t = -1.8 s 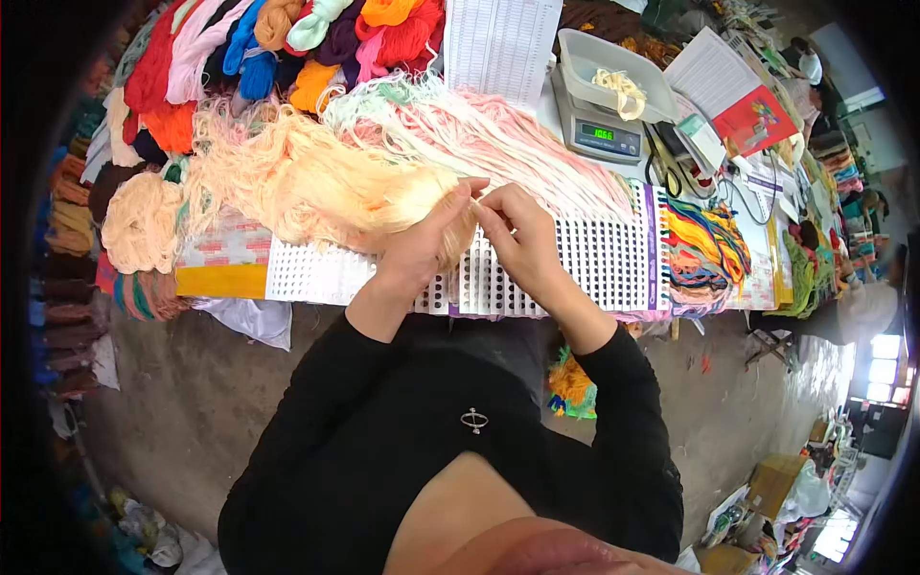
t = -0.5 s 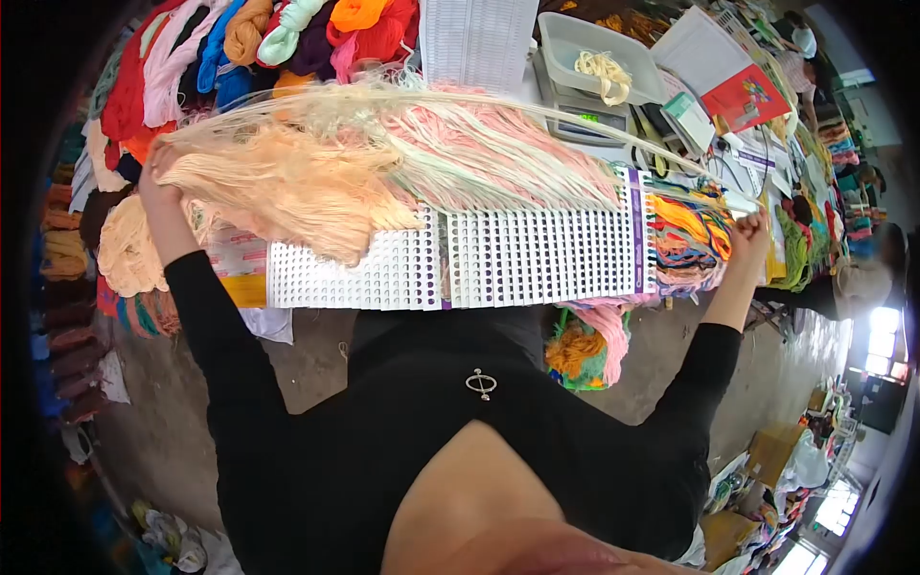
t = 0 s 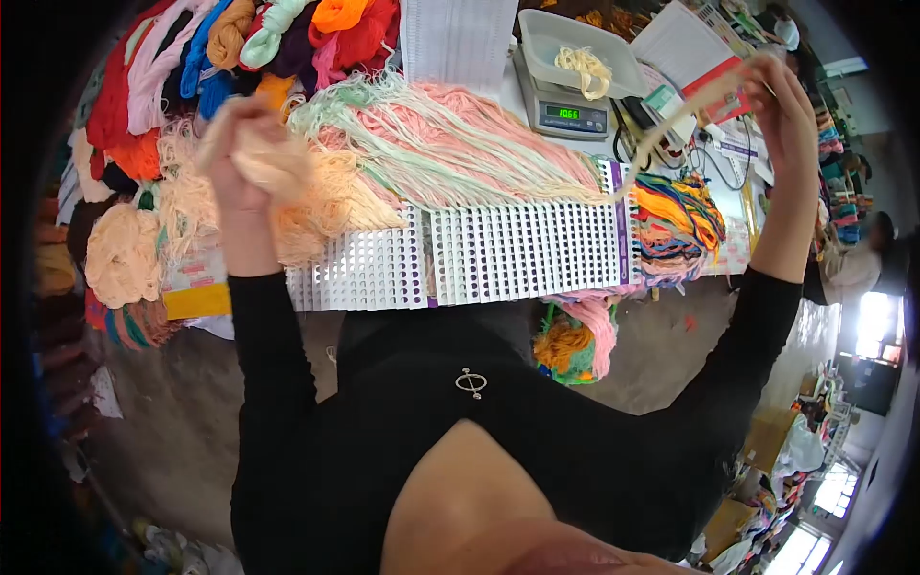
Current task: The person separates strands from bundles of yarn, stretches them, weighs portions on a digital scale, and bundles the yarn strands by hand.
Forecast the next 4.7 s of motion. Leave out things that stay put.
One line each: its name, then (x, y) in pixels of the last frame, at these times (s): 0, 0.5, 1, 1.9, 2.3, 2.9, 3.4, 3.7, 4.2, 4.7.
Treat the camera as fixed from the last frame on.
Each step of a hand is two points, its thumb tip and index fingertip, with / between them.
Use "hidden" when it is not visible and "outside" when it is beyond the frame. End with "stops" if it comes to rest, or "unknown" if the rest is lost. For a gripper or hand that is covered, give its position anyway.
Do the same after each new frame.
large peach yarn bundle: (295, 187) (288, 209) (291, 200) (279, 211) (274, 206) (277, 198) (282, 203) (283, 201) (247, 202) (254, 208)
small peach yarn bunch: (585, 69) (585, 69) (585, 69) (585, 69) (585, 69) (585, 69) (585, 69) (585, 68) (410, 206) (425, 192)
thin peach yarn strands: (664, 129) (451, 202) (450, 190) (612, 30) (643, 7) (613, 86) (607, 89) hidden hidden hidden
left hand: (230, 120)/(256, 99) (397, 138)/(426, 144) (393, 134)/(416, 139) (207, 258)/(207, 258) (187, 255)/(188, 247) (169, 214)/(171, 214) (177, 200)/(181, 208) (191, 188)/(201, 194) (284, 139)/(313, 156) (323, 140)/(367, 139)
right hand: (770, 75)/(750, 65) (436, 168)/(441, 179) (456, 140)/(454, 158) unknown

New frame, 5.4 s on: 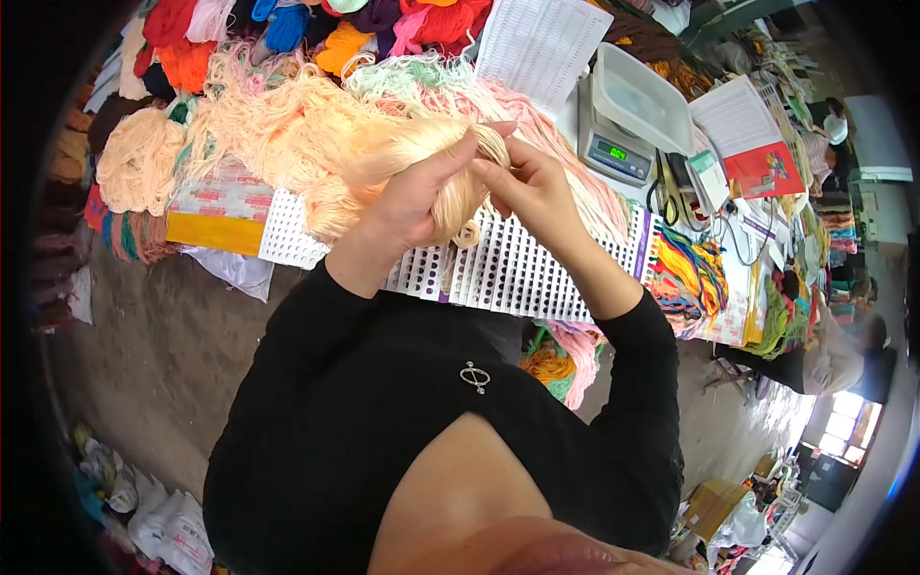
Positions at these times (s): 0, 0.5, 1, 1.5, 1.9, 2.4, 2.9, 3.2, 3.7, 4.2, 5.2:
large peach yarn bundle: (338, 155) (341, 156) (337, 151) (353, 153) (317, 148) (335, 152) (343, 150) (349, 153) (330, 141) (329, 162) (302, 149)
small peach yarn bunch: hidden hidden (488, 150) (605, 150) (635, 142) (607, 151) (565, 224) (567, 232) (606, 202) (631, 189) (656, 284)
left hand: (468, 128)/(510, 132) (468, 130)/(509, 141) (455, 126)/(489, 134) (261, 70)/(268, 69) (195, 48)/(204, 41) (239, 55)/(246, 53) (303, 74)/(321, 66) (481, 190)/(485, 182) (482, 166)/(463, 165) (246, 26)/(263, 28) (186, 49)/(193, 50)
right hand: (487, 158)/(483, 162) (490, 162)/(485, 164) (505, 166)/(498, 182) (730, 194)/(730, 188) (789, 271)/(785, 274) (755, 260)/(754, 268) (763, 256)/(756, 251) (756, 246)/(751, 248) (780, 277)/(771, 273) (762, 259)/(771, 265) (758, 278)/(754, 288)

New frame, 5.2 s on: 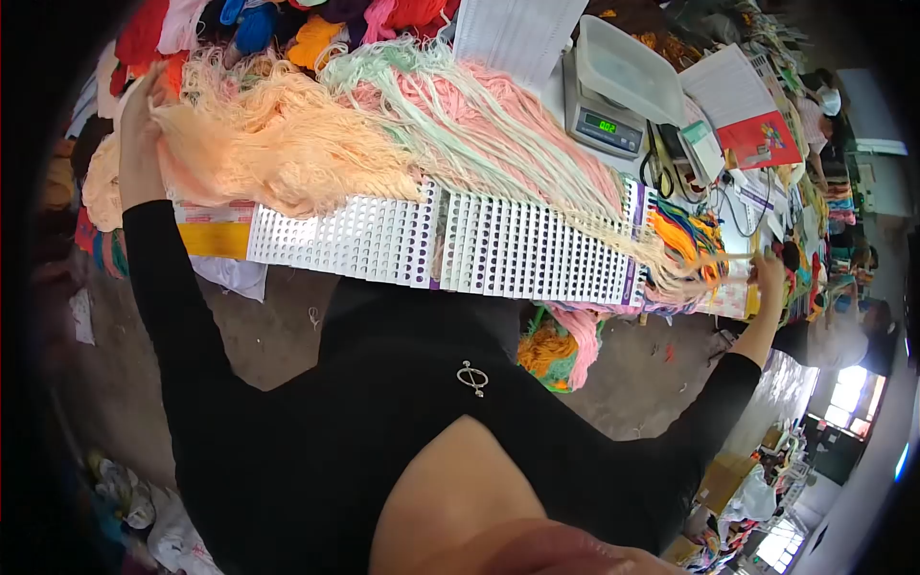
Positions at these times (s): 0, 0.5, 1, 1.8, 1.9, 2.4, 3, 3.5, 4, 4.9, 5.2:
large peach yarn bundle: (280, 147) (291, 146) (283, 145) (324, 144) (322, 145) (319, 136) (316, 145) (329, 150) (318, 149) (281, 133) (287, 140)
small peach yarn bunch: (654, 259) (709, 81) (661, 78) (642, 87) (642, 87) (642, 87) (631, 82) (563, 93) (556, 92) (673, 214) (709, 190)
left hand: (155, 64)/(162, 63) (246, 46)/(265, 48) (179, 64)/(214, 45) (456, 123)/(498, 129) (451, 127)/(492, 130) (428, 112)/(463, 124) (465, 131)/(489, 146) (518, 127)/(530, 136) (513, 129)/(520, 133) (151, 83)/(156, 73) (168, 70)/(181, 56)

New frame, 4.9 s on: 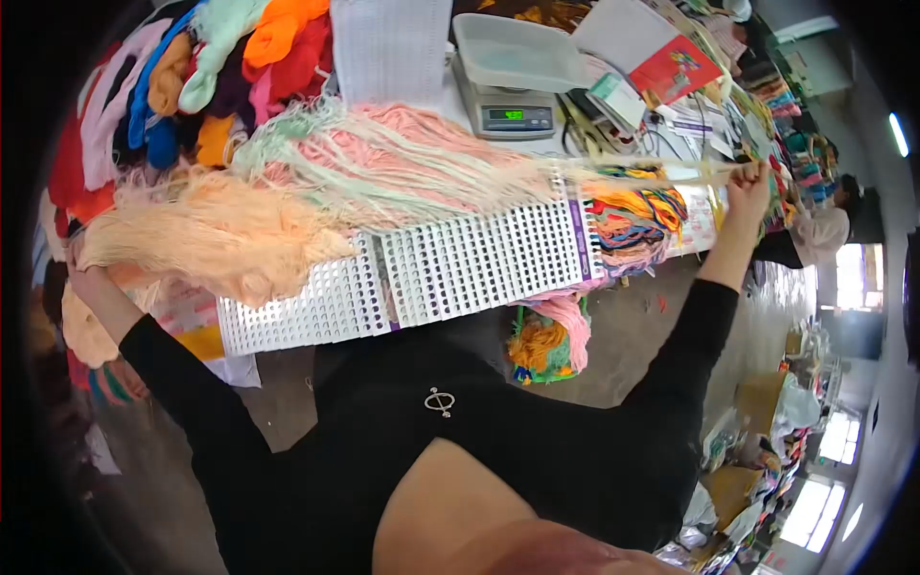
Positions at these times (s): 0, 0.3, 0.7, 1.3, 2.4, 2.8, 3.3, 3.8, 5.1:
large peach yarn bundle: (216, 233) (213, 248) (223, 252) (213, 255) (248, 252) (249, 251) (242, 250) (253, 247) (232, 262)
small peach yarn bunch: (604, 175) (620, 142) (588, 3) (505, 61) (488, 70) (488, 70) (488, 70) (488, 70) (374, 203)
left hand: (89, 227)/(90, 217) (96, 223)/(101, 209) (119, 214)/(130, 195) (168, 205)/(198, 221) (345, 195)/(380, 200) (353, 195)/(390, 204) (342, 186)/(373, 189) (377, 199)/(391, 207) (317, 201)/(355, 158)
right hand: (767, 163)/(760, 159) (751, 65)/(732, 60) unknown

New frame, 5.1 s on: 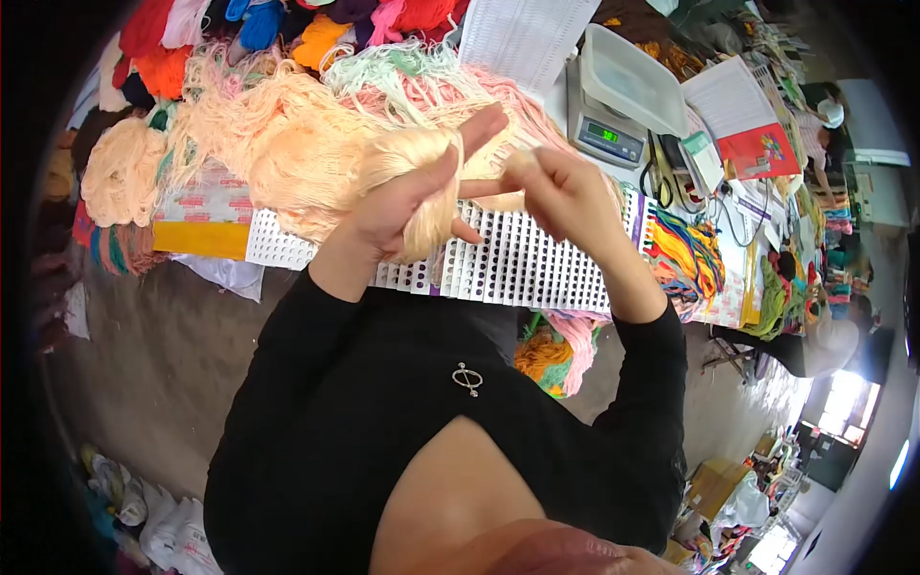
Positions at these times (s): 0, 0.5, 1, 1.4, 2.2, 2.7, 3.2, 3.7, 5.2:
large peach yarn bundle: (323, 161) (320, 166) (320, 161) (357, 174) (296, 147) (335, 148) (330, 149) (313, 134) (330, 154)
small peach yarn bunch: (496, 165) (473, 118) hidden hidden hidden hidden hidden hidden hidden
small peach yarn bunch: hidden hidden (503, 158) (561, 155) (696, 228) (746, 75) (664, 68) (631, 93) (631, 93)
left hand: (454, 138)/(492, 115) (463, 135)/(509, 144) (447, 122)/(460, 161) (284, 73)/(298, 80) (180, 37)/(223, 7) (287, 60)/(322, 62) (296, 79)/(344, 73) (414, 116)/(451, 135) (453, 129)/(489, 139)
right hand: (517, 163)/(515, 185) (498, 195)/(494, 178) (536, 162)/(524, 168) (698, 184)/(685, 186) (805, 208)/(796, 201) unknown

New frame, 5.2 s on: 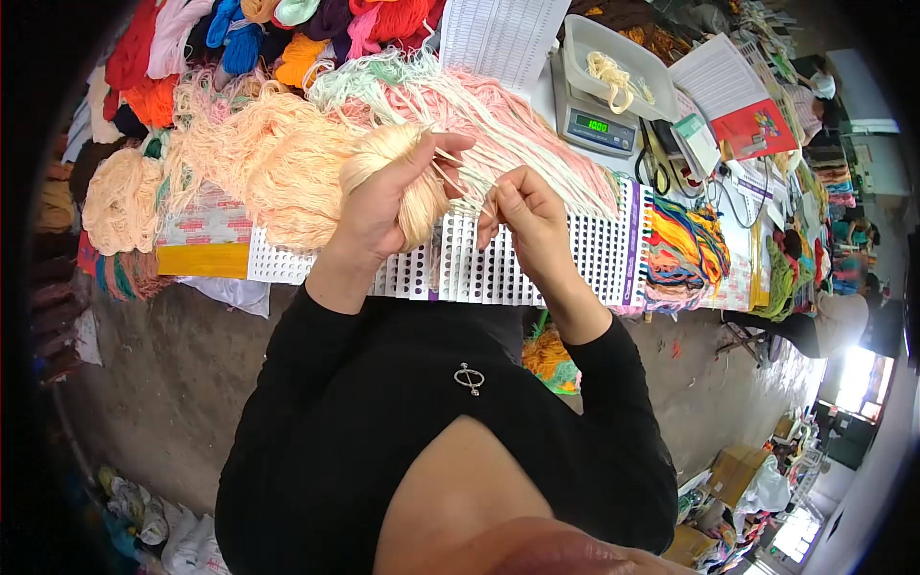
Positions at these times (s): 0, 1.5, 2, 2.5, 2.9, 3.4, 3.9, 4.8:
large peach yarn bundle: (309, 172) (296, 178) (296, 176) (304, 170) (303, 171) (257, 163) (276, 185) (296, 184)
small peach yarn bunch: (615, 81) (615, 81) (615, 81) (615, 81) (615, 81) (576, 101) (451, 173) (448, 216)
left hand: (426, 136)/(464, 141) (215, 174)/(225, 168) (216, 154)/(231, 145) (227, 136)/(248, 133) (230, 136)/(259, 121) (289, 119)/(352, 100) (371, 145)/(442, 134) (411, 147)/(454, 136)

